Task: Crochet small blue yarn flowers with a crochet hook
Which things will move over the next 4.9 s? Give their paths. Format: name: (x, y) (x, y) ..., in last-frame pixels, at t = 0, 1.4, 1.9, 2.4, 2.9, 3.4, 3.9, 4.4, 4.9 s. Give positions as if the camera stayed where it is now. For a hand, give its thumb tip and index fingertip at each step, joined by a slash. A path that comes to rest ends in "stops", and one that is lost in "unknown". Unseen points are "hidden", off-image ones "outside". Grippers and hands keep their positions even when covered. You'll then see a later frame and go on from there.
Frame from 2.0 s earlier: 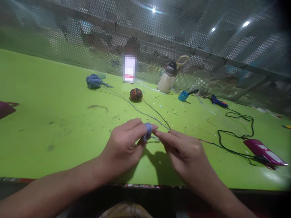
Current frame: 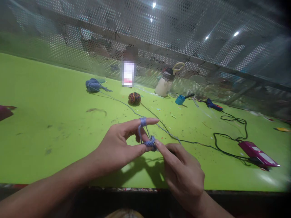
small blue crocheted flower: (151, 144) (149, 148) (146, 146) (145, 148) (141, 133) (146, 144) (147, 145) (146, 142) (145, 145)
dark-handled crochet hook: hidden (162, 146) (160, 145) (158, 146) (154, 150) (157, 145) (162, 145) (160, 143) (167, 148)
left hand: (153, 144)/(157, 120) (154, 146)/(147, 107) (151, 146)/(151, 112) (154, 142)/(147, 113) (143, 134)/(149, 107) (152, 142)/(146, 109) (153, 141)/(149, 112) (152, 139)/(148, 114) (151, 141)/(147, 114)
right hand: (167, 156)/(154, 141) (164, 152)/(151, 143) (160, 149)/(148, 140) (157, 149)/(146, 142) (146, 137)/(145, 136) (156, 145)/(151, 139) (164, 148)/(158, 145) (157, 145)/(154, 143) (165, 149)/(158, 147)

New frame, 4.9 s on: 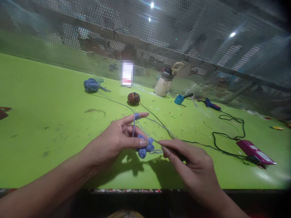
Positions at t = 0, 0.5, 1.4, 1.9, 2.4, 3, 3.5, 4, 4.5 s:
dark-handled crochet hook: (167, 148) (168, 149) (161, 147) (162, 148) (165, 148) (165, 149) (159, 145) stops
left hand: (152, 142)/(147, 114) (152, 142)/(149, 117) (153, 141)/(150, 117) (152, 138)/(152, 117) (153, 140)/(150, 112) (153, 141)/(150, 113) (153, 141)/(155, 125) (153, 144)/(155, 122) (152, 144)/(151, 115)
right hand: (166, 149)/(159, 147) (168, 151)/(160, 149) (161, 149)/(157, 150) (163, 151)/(158, 151) (165, 151)/(158, 150) (165, 152)/(158, 150) (160, 150)/(156, 148) (155, 146)/(148, 133) (156, 145)/(147, 136)

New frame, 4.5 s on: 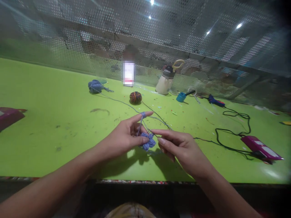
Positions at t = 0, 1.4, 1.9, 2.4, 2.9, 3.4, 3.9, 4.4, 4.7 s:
small blue crocheted flower: (147, 141) (150, 139) (149, 142) (148, 145) (148, 142) (145, 134) (146, 132) (145, 141) (147, 142)
dark-handled crochet hook: (160, 139) (160, 137) (159, 139) (160, 145) (155, 139) (155, 136) (154, 133) (158, 139) (161, 143)
left hand: (154, 139)/(152, 112) (154, 135)/(156, 119) (153, 138)/(158, 124) (153, 141)/(159, 132) (154, 139)/(156, 134) (147, 133)/(157, 130) (153, 129)/(152, 116) (149, 136)/(147, 134) (152, 138)/(149, 130)
right hand: (158, 140)/(149, 132) (159, 137)/(158, 127) (163, 145)/(157, 137) (172, 149)/(155, 145) (178, 150)/(155, 140) (165, 146)/(150, 133) (157, 139)/(149, 129) (174, 150)/(152, 138) (165, 148)/(152, 140)

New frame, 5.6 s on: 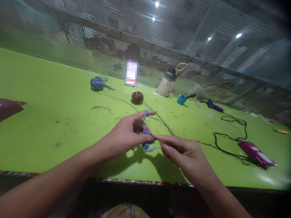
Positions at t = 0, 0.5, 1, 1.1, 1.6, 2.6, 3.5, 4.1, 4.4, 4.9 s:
small blue crocheted flower: (147, 140) (146, 132) (149, 144) (149, 146) (149, 148) (150, 148) stops
dark-handled crochet hook: (162, 142) (159, 149) (159, 144) (160, 145) (164, 144) (166, 147) (167, 149) stops
left hand: (159, 139)/(155, 112) (145, 132)/(157, 111) (157, 142)/(156, 117) (157, 144)/(157, 118) (158, 146)/(158, 118) (157, 148)/(163, 126) (159, 150)/(164, 126) (158, 148)/(164, 128) (158, 146)/(163, 130) (158, 147)/(162, 125)
right hand: (162, 147)/(153, 138) (151, 138)/(149, 134) (157, 144)/(153, 139) (159, 145)/(155, 138) (170, 150)/(161, 145) (176, 153)/(164, 148) (172, 153)/(165, 149) (171, 154)/(164, 150) (167, 154)/(162, 151) (166, 154)/(161, 151)

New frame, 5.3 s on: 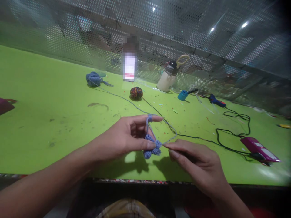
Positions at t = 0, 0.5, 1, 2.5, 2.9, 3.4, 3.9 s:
small blue crocheted flower: (151, 147) (151, 148) (150, 147) (157, 140) (154, 143) (153, 144) (152, 146)
dark-handled crochet hook: (170, 149) (169, 151) (161, 144) (163, 136) (165, 139) (166, 141) (168, 146)
left hand: (160, 147)/(162, 119) (159, 148)/(164, 122) (159, 146)/(165, 131) (155, 136)/(157, 139) (160, 141)/(146, 107) (157, 140)/(148, 107) (159, 141)/(154, 109)
right hand: (171, 152)/(164, 150) (169, 155)/(163, 153) (162, 149)/(156, 136) (163, 135)/(160, 126) (164, 142)/(161, 131) (167, 144)/(161, 134) (176, 151)/(161, 145)

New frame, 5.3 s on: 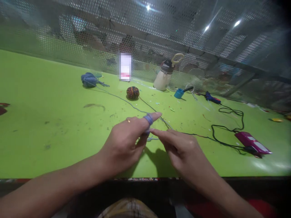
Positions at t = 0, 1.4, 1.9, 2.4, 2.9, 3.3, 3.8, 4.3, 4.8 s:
small blue crocheted flower: (147, 131) (150, 139) (146, 137) (145, 137) (145, 137) (145, 140) stops
dark-handled crochet hook: hidden (165, 140) (160, 140) (153, 144) (164, 140) (161, 138) (162, 139) stops
left hand: (148, 136)/(159, 116) (154, 134)/(158, 119) (155, 137)/(156, 115) (145, 128)/(153, 114) (152, 138)/(153, 116) (154, 139)/(155, 118) (154, 140)/(156, 125) stops
right hand: (165, 144)/(148, 133) (166, 147)/(156, 137) (160, 143)/(151, 134) (147, 131)/(145, 129) (160, 142)/(151, 135) (169, 145)/(157, 138) (174, 148)/(160, 141) (172, 148)/(160, 141) (170, 149)/(158, 143)

